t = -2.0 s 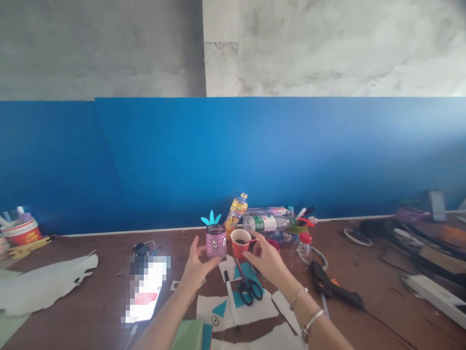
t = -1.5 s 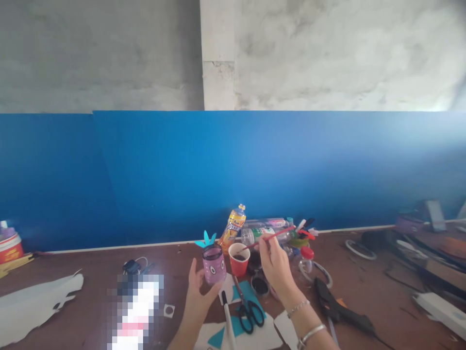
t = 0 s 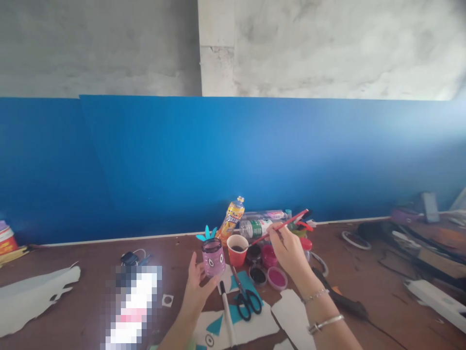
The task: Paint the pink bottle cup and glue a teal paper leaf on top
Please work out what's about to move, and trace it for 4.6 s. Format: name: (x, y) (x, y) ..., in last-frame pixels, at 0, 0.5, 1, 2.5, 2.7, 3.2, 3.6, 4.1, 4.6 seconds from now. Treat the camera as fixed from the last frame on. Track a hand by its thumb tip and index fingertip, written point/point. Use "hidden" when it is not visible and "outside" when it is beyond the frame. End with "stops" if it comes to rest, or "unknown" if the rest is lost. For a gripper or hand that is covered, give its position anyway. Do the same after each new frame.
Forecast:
pink bottle cup with eyes and teal leaves: (213, 259) (213, 260) (215, 260) (215, 259) (214, 259) (215, 259) (216, 257) (229, 241) (233, 242)
left hand: (215, 272)/(194, 254) (216, 273)/(196, 253) (216, 274)/(196, 253) (217, 273)/(198, 254) (216, 273)/(198, 254) (216, 273)/(197, 255) (216, 271)/(198, 251) (233, 255)/(212, 234) (237, 255)/(217, 233)
right hand: (272, 229)/(268, 234) (273, 228)/(270, 233) (272, 229)/(269, 234) (271, 230)/(268, 234) (274, 226)/(273, 233) (278, 225)/(277, 234) stops

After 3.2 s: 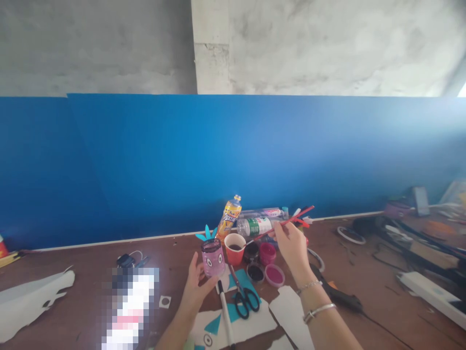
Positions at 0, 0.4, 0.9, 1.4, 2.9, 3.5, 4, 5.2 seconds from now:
pink bottle cup with eyes and teal leaves: (213, 259) (214, 256) (227, 239) (231, 241) stops
long red paintbrush: (280, 226) (280, 225) (283, 224) (285, 224) (297, 244) (300, 254) (299, 255) (296, 258)
left hand: (214, 272)/(195, 255) (214, 270)/(196, 251) (230, 254)/(209, 233) (235, 254)/(215, 232) (231, 257)/(215, 234) stops
right hand: (275, 222)/(274, 232) (275, 223)/(274, 232) (275, 223)/(273, 232) (277, 223)/(275, 232) (276, 238)/(271, 243) (281, 248)/(274, 254) (279, 248)/(272, 253) (277, 251)/(271, 257)

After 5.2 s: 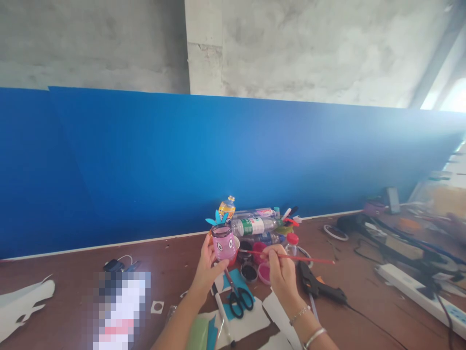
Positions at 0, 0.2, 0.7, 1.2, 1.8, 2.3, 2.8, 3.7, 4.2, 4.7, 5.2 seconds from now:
pink bottle cup with eyes and teal leaves: (224, 244) (224, 244) (221, 243) (215, 253) (219, 250) stops
long red paintbrush: (287, 256) (283, 256) (310, 249) (292, 231) (293, 232) (290, 232) (289, 233) (290, 233) (291, 231) (292, 230) (295, 230)
left hand: (227, 258)/(209, 234) (226, 257)/(209, 234) (222, 256)/(205, 235) (217, 267)/(203, 251) (222, 265)/(207, 250) (224, 265)/(209, 250) (225, 266)/(210, 250) (224, 268)/(211, 250) (223, 268)/(213, 249) unknown
right hand: (270, 250)/(264, 255) (269, 249)/(262, 255) (291, 237)/(284, 241) (287, 222)/(281, 230) (281, 223)/(274, 233) (279, 224)/(272, 232) (278, 224)/(271, 232) (280, 224)/(271, 232) (282, 223)/(273, 231) (284, 222)/(276, 230) (287, 220)/(280, 229)

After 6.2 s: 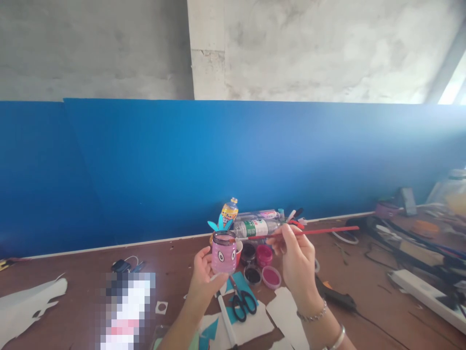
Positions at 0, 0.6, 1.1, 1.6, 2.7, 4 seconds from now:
pink bottle cup with eyes and teal leaves: (224, 254) (225, 255) (228, 256) (228, 258) (225, 255) (212, 273)
long red paintbrush: (294, 232) (296, 231) (297, 231) (301, 230) (294, 234) (294, 288)
left hand: (226, 270)/(210, 250) (226, 272)/(213, 254) (227, 275)/(217, 253) (226, 279)/(226, 253) (224, 273)/(224, 252) (213, 288)/(197, 276)
right hand: (284, 224)/(277, 234) (288, 223)/(282, 232) (291, 222)/(284, 231) (294, 221)/(288, 230) (288, 225)/(281, 234) (275, 275)/(266, 277)

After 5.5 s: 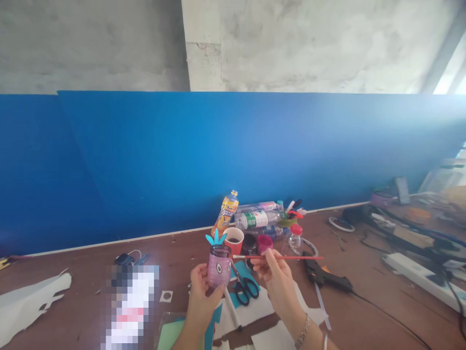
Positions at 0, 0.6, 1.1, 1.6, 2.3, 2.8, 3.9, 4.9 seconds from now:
left hand: (221, 281)/(207, 267) (222, 283)/(208, 267) (221, 283)/(207, 267) (221, 283)/(207, 268) (221, 284)/(207, 268) (221, 283)/(207, 267) (222, 288)/(210, 270) (221, 291)/(212, 268)

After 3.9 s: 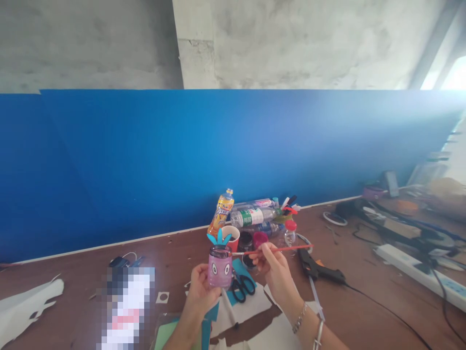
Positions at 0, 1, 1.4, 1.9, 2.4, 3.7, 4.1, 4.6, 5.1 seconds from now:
pink bottle cup with eyes and teal leaves: (220, 267) (219, 271) (219, 274) (218, 278) (216, 283) (210, 262) (214, 265) (216, 266) (218, 266)
long red paintbrush: (270, 250) (271, 249) (270, 249) (269, 249) (268, 249) (282, 253) (275, 288) stops
left hand: (219, 286)/(207, 269) (219, 289)/(209, 267) (215, 296)/(211, 268) (208, 302)/(214, 267) (202, 306)/(213, 270) (210, 278)/(194, 262) (213, 282)/(200, 264) (211, 282)/(203, 264) (213, 284)/(204, 264)
right hand: (263, 244)/(261, 251) (264, 244)/(264, 251) (265, 243)/(263, 251) (265, 242)/(263, 250) (264, 242)/(261, 250) (264, 248)/(261, 251) (258, 278)/(249, 274) (252, 276)/(244, 273) (249, 277)/(241, 273)

